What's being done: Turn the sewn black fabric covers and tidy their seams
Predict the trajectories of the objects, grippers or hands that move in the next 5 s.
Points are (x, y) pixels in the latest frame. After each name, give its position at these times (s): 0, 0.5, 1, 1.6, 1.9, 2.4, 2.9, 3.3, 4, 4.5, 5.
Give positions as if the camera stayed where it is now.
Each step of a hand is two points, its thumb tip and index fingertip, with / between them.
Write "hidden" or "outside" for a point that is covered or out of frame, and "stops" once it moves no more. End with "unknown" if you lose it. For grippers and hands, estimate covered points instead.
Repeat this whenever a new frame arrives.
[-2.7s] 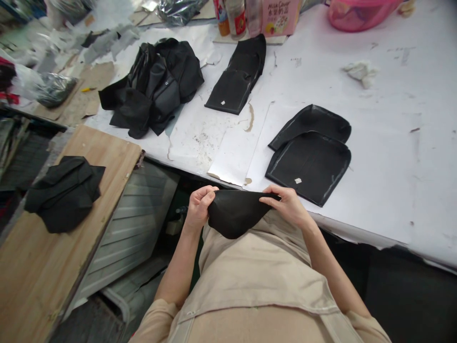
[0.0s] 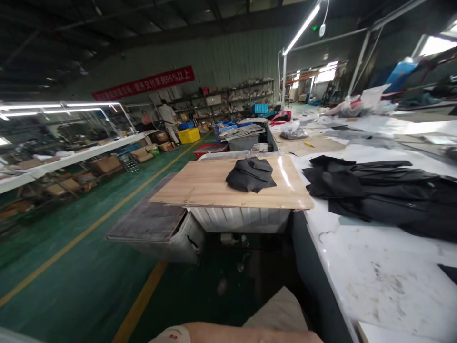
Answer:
black sewn fabric cover: hidden hidden (322, 209) (331, 220) (335, 225) (342, 234) stops

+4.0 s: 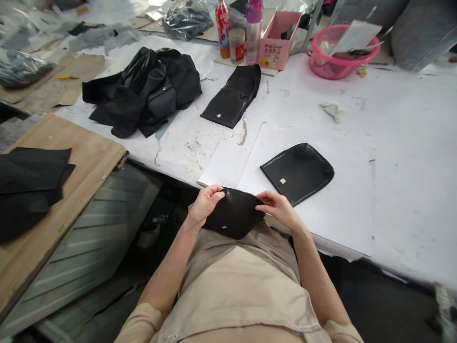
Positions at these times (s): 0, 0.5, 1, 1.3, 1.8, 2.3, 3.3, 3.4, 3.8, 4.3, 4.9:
black sewn fabric cover: (233, 212) (236, 217) (239, 218) (238, 218) (242, 223) (248, 215) (236, 213) stops
left hand: (226, 192)/(224, 196) (227, 196)/(224, 201) (226, 197)/(224, 201) (225, 196)/(222, 201) (237, 206)/(235, 210) (215, 229)/(214, 226) (208, 191)/(212, 193) (205, 191)/(207, 196) (205, 195)/(202, 206) (204, 197)/(203, 208) (201, 198)/(203, 206)
right hand: (256, 207)/(255, 202) (258, 202)/(253, 202) (260, 211)/(255, 207) (261, 216)/(255, 207) (245, 215)/(248, 211) (270, 202)/(278, 205) (259, 194)/(259, 194) (265, 191)/(263, 189) (257, 198)/(262, 196) (262, 193)/(265, 199) (263, 194)/(266, 200)

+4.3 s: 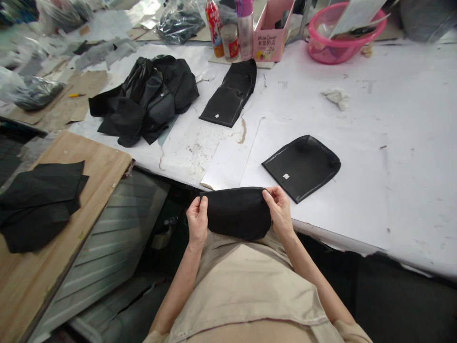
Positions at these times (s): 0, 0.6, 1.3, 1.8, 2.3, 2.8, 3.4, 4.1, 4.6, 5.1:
black sewn fabric cover: (236, 212) (237, 213) (236, 213) (238, 216) (244, 222) (242, 224) (242, 225) (247, 226) stops
left hand: (207, 198)/(207, 209) (204, 200)/(207, 206) (202, 200)/(207, 202) (207, 200)/(209, 197) (237, 212)/(226, 221) (242, 208)/(239, 214) (242, 203)/(239, 210) (245, 209)/(242, 214) stops
right hand: (264, 191)/(267, 196) (265, 192)/(268, 197) (262, 195)/(267, 200) (259, 197)/(264, 204) (256, 205)/(263, 211) (245, 209)/(251, 211) (246, 214)/(246, 214) (249, 209)/(249, 201) (252, 208)/(251, 206) (251, 212)/(253, 213)

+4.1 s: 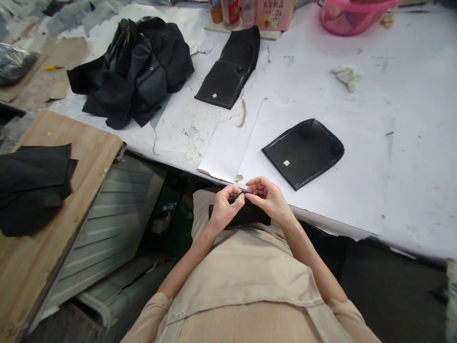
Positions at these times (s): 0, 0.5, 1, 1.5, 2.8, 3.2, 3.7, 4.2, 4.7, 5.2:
black sewn fabric cover: (246, 212) (247, 211) (246, 213) (247, 213) (235, 205) (234, 203) (234, 204) (233, 202) (238, 206) (236, 209)
left hand: (243, 195)/(241, 200) (244, 195)/(241, 201) (243, 193)/(242, 200) (245, 198)/(244, 199) (216, 186)/(208, 199) (215, 185)/(207, 198) (214, 186)/(207, 199) (213, 188)/(215, 187) (232, 198)/(229, 200) (225, 199)/(227, 202)
right hand: (247, 195)/(248, 187) (251, 194)/(249, 192) (250, 198)/(252, 199) (251, 197)/(254, 199) (259, 191)/(262, 200) (262, 188)/(260, 195) (261, 186)/(262, 195) (255, 189)/(259, 196) (250, 191)/(255, 197) (245, 203)/(253, 203)

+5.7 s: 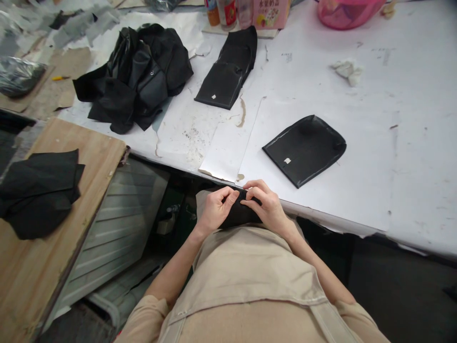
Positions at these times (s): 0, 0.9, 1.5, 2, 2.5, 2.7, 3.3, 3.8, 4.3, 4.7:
left hand: (236, 192)/(233, 204) (243, 198)/(239, 204) (242, 200)/(239, 205) (246, 204)/(239, 206) (244, 207)/(239, 206) (243, 206)/(239, 205) (245, 202)/(242, 204) (247, 201)/(245, 206) (243, 198)/(238, 209) (244, 196)/(235, 204)
right hand: (243, 201)/(249, 204) (245, 198)/(248, 193) (247, 207)/(246, 201) (247, 199)/(249, 201) (248, 198)/(250, 200) (248, 198)/(251, 200) (248, 200)/(249, 198) stops

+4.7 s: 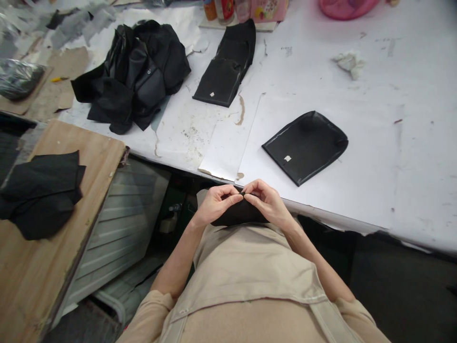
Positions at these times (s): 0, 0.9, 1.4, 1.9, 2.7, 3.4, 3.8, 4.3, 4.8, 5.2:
black sewn fabric cover: (241, 212) (236, 207) (231, 205) (238, 202) (242, 199) (247, 192) (225, 193) (204, 175) (44, 159) (44, 159)
black sewn fabric cover: (305, 147) (305, 147) (305, 147) (305, 147) (305, 147) (305, 147) (305, 147) (285, 154) (270, 160) (260, 163)
left hand: (243, 195)/(235, 203) (231, 195)/(226, 203) (213, 190)/(209, 200) (207, 185)/(205, 197) (228, 192)/(223, 196) (217, 190)/(220, 196) (223, 192)/(226, 194) (214, 201)/(222, 196) (81, 198)/(93, 201) (236, 188)/(239, 182)
right hand: (245, 195)/(247, 196) (240, 195)/(247, 201) (251, 197)/(257, 199) (270, 179)/(273, 193) (260, 175)/(269, 189) (286, 165)/(290, 182) (242, 169)/(243, 165) unknown

